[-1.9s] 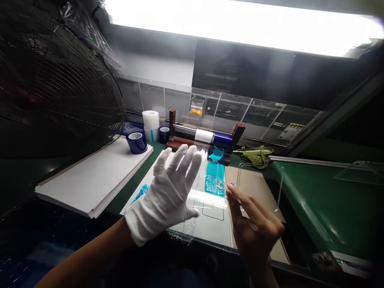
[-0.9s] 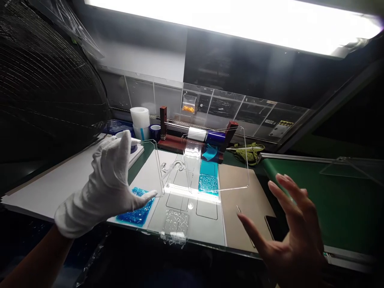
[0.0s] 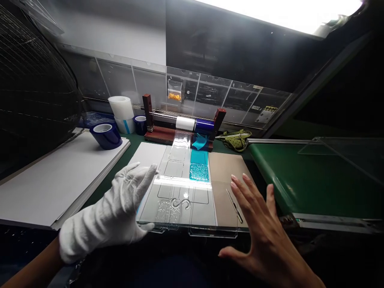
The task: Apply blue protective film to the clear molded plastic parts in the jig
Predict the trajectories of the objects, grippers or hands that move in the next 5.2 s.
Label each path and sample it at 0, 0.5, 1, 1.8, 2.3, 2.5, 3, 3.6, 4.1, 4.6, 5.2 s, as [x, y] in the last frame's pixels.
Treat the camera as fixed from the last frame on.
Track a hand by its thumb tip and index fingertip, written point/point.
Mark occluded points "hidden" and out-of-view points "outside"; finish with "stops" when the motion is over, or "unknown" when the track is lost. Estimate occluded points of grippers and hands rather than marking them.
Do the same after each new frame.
clear molded plastic panel: [155, 200] [163, 213] [170, 196] [181, 222] [182, 200] [184, 207] [189, 215] [182, 254] [181, 259] [186, 248] [178, 215]
clear molded plastic panel: [214, 206] [203, 214] [207, 196] [229, 211] [206, 174] [207, 174] [209, 176] stops
clear S-shaped plastic sprue: [181, 203] [183, 205] [183, 191] [203, 208] hidden hidden hidden hidden hidden hidden hidden
metal craft knife: [235, 206] [235, 206] [235, 206] [235, 206] [235, 206] [235, 206] [240, 176] [208, 231] [197, 231] [208, 232] [235, 203]
left hand: [153, 215]/[154, 170] [171, 241]/[158, 173] [165, 205]/[176, 170] [172, 233]/[192, 184] [196, 201]/[176, 180] [195, 209]/[179, 186] [204, 223]/[189, 187] outside/[187, 205] outside/[189, 208] [183, 271]/[192, 197] [171, 195]/[193, 206]
right hand: [219, 241]/[232, 187] [207, 247]/[215, 186] [216, 206]/[201, 167] [240, 233]/[231, 183] [212, 183]/[220, 163] [211, 182]/[218, 164] [231, 194]/[231, 197] outside/[201, 258] outside/[200, 258] [189, 285]/[208, 260] [222, 200]/[226, 196]

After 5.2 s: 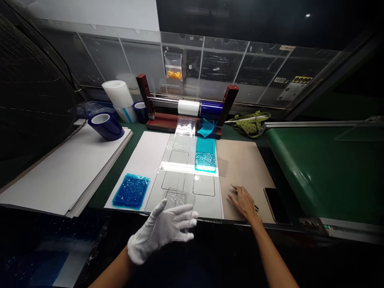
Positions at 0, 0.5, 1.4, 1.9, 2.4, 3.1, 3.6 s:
clear molded plastic panel: [178, 212] [195, 211] [175, 180] stops
clear molded plastic panel: [217, 166] [217, 166] [217, 166] [217, 166] [212, 163] [200, 214] [188, 219]
clear S-shaped plastic sprue: hidden hidden hidden hidden hidden [220, 207] [200, 213]
left hand: [165, 198]/[194, 206] [171, 194]/[205, 204] [146, 224]/[178, 224] [148, 226]/[174, 224] [150, 216]/[181, 214] [213, 239]/[200, 183] [192, 236]/[183, 195]
right hand: [230, 193]/[235, 188] [185, 236]/[192, 186] [180, 187]/[179, 168] [193, 174]/[202, 161] [214, 156]/[213, 160] [245, 205]/[232, 194] [203, 207]/[204, 215]

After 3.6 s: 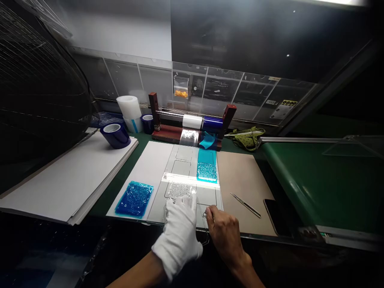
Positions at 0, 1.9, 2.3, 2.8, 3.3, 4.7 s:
clear molded plastic panel: [193, 224] [205, 225] [210, 224] [205, 219] [197, 229] [202, 252]
metal craft knife: [247, 206] [247, 206] [247, 206] [244, 201] [237, 213] [214, 253]
left hand: [199, 239]/[190, 200] [219, 248]/[208, 203] [222, 244]/[216, 204] [218, 239]/[211, 197] [205, 239]/[204, 195] outside/[219, 212]

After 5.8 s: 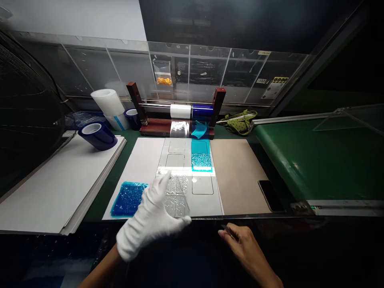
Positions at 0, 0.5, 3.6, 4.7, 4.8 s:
clear molded plastic panel: [176, 200] [166, 215] [178, 157] stops
metal craft knife: [231, 234] [249, 198] hidden [242, 184] [243, 181]
blue protective film strip: [200, 130] [200, 130] [202, 146] [202, 162] [202, 162]
plastic panel covered in blue film: [202, 162] [202, 162] [203, 169] [203, 205] [203, 205]
left hand: [188, 215]/[169, 171] [174, 205]/[172, 191] [189, 216]/[170, 211] [202, 223]/[200, 233] [199, 230]/[194, 237]
right hand: [220, 232]/[227, 244] [242, 192]/[240, 185] [207, 158]/[211, 156] [242, 181]/[243, 184] [244, 181]/[242, 185]

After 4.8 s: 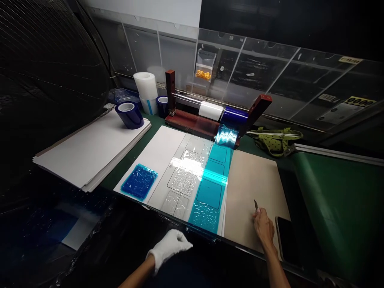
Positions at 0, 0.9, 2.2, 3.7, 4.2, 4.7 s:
clear molded plastic panel: [181, 182] [181, 182] [185, 182] [209, 191] stops
clear molded plastic panel: [191, 159] [191, 159] [191, 159] [183, 182] hidden hidden
metal craft knife: [258, 211] [184, 191] [242, 236] [192, 167] [209, 174] [214, 192]
left hand: [192, 243]/[185, 246] [156, 201]/[165, 192] [200, 175]/[196, 176] [169, 174]/[176, 168] unknown
right hand: [258, 211]/[254, 213] [174, 187]/[174, 191] [235, 226]/[234, 227] [186, 164]/[185, 167] [201, 170]/[200, 174] [206, 184]/[205, 185]

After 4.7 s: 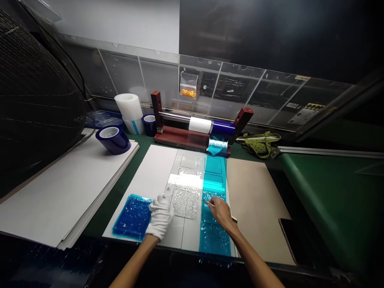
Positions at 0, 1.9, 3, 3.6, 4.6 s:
clear molded plastic panel: hidden [196, 173] [214, 178] stops
metal craft knife: [221, 211] [253, 239] [236, 228] [238, 225] [259, 260]
right hand: [211, 203]/[210, 205] [251, 237]/[248, 240] [224, 222]/[221, 226] [225, 219]/[224, 225] [247, 251]/[246, 250]

